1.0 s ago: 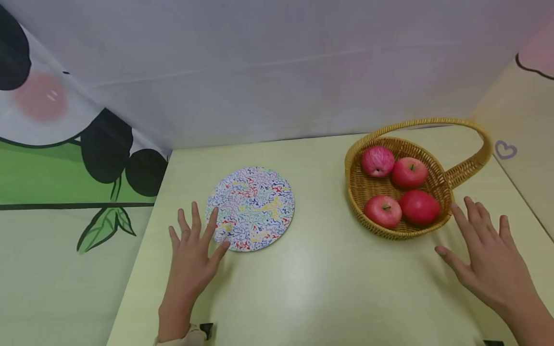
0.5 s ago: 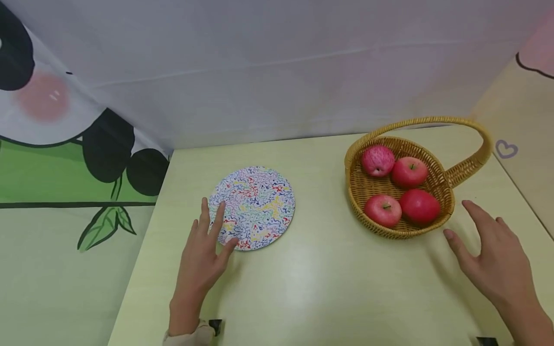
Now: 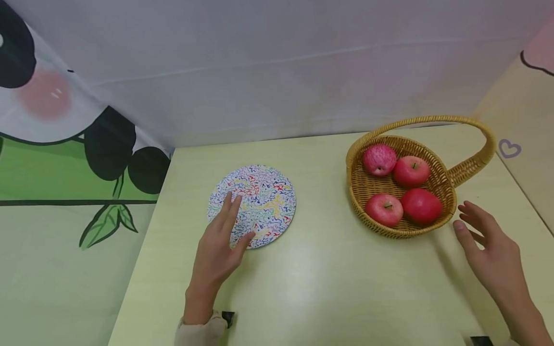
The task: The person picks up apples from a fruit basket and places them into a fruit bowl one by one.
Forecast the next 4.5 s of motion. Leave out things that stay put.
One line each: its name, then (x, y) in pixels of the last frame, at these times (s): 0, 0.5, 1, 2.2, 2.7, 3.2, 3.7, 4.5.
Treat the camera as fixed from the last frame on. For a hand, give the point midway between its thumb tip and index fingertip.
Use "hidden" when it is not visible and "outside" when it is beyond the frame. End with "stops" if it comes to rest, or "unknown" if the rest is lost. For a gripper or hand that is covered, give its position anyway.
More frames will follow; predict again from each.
left hand: (239, 218) (262, 211) (292, 210) (341, 200) (360, 201) (379, 201) (384, 203) (385, 210)

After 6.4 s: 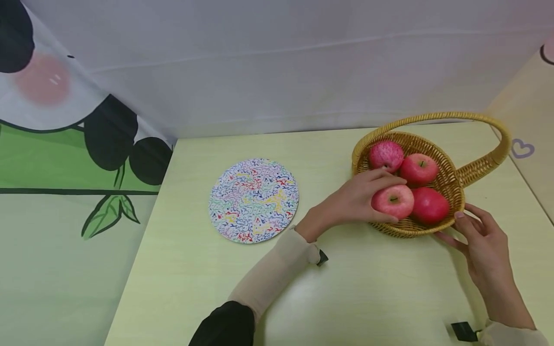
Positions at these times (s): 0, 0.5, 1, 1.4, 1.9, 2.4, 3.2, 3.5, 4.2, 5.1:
pinkish-red apple: (394, 202) (368, 200) (340, 192) (316, 183) (293, 178) (268, 175) (239, 173) stops
left hand: (393, 204) (368, 201) (338, 193) (314, 183) (290, 175) (265, 172) (233, 167) (230, 168) stops

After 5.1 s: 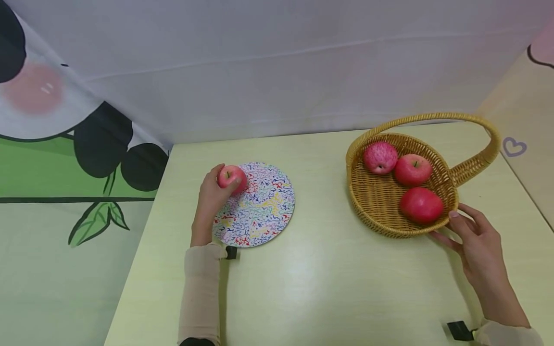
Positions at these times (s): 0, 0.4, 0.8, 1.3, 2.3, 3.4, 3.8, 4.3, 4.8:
left hand: (224, 173) (224, 172) (222, 169) (225, 165) (253, 170) (307, 187) (328, 194) (353, 197) (377, 191)

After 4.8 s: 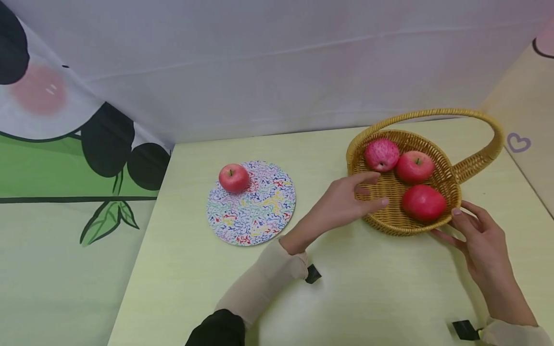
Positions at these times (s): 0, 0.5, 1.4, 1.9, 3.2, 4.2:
deep red apple: (424, 203) (424, 203) (424, 203) (426, 203) (427, 204) (416, 192)
left hand: (377, 189) (395, 188) (408, 191) (417, 193) (420, 202) (409, 186)

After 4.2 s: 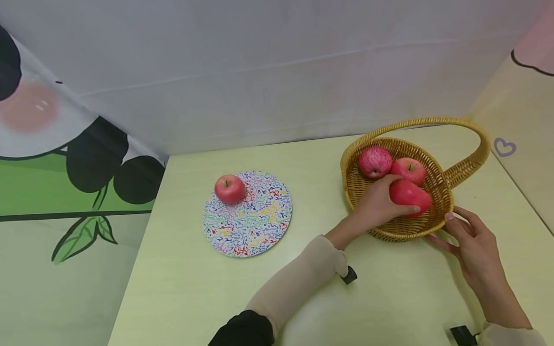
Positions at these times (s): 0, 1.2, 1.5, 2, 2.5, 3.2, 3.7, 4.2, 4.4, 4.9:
deep red apple: (409, 197) (396, 196) (383, 198) (353, 196) (324, 191) (283, 184) (268, 181) stops
left hand: (403, 191) (386, 198) (371, 201) (341, 199) (313, 192) (274, 183) (260, 179) (259, 181) stops

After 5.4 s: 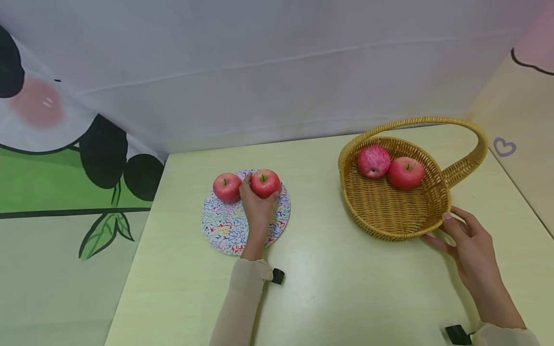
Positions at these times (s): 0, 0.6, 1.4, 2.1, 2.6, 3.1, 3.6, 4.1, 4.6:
left hand: (257, 182) (257, 176) (289, 182) (322, 193) (350, 195) (368, 183) (377, 170) (384, 161) (375, 159)

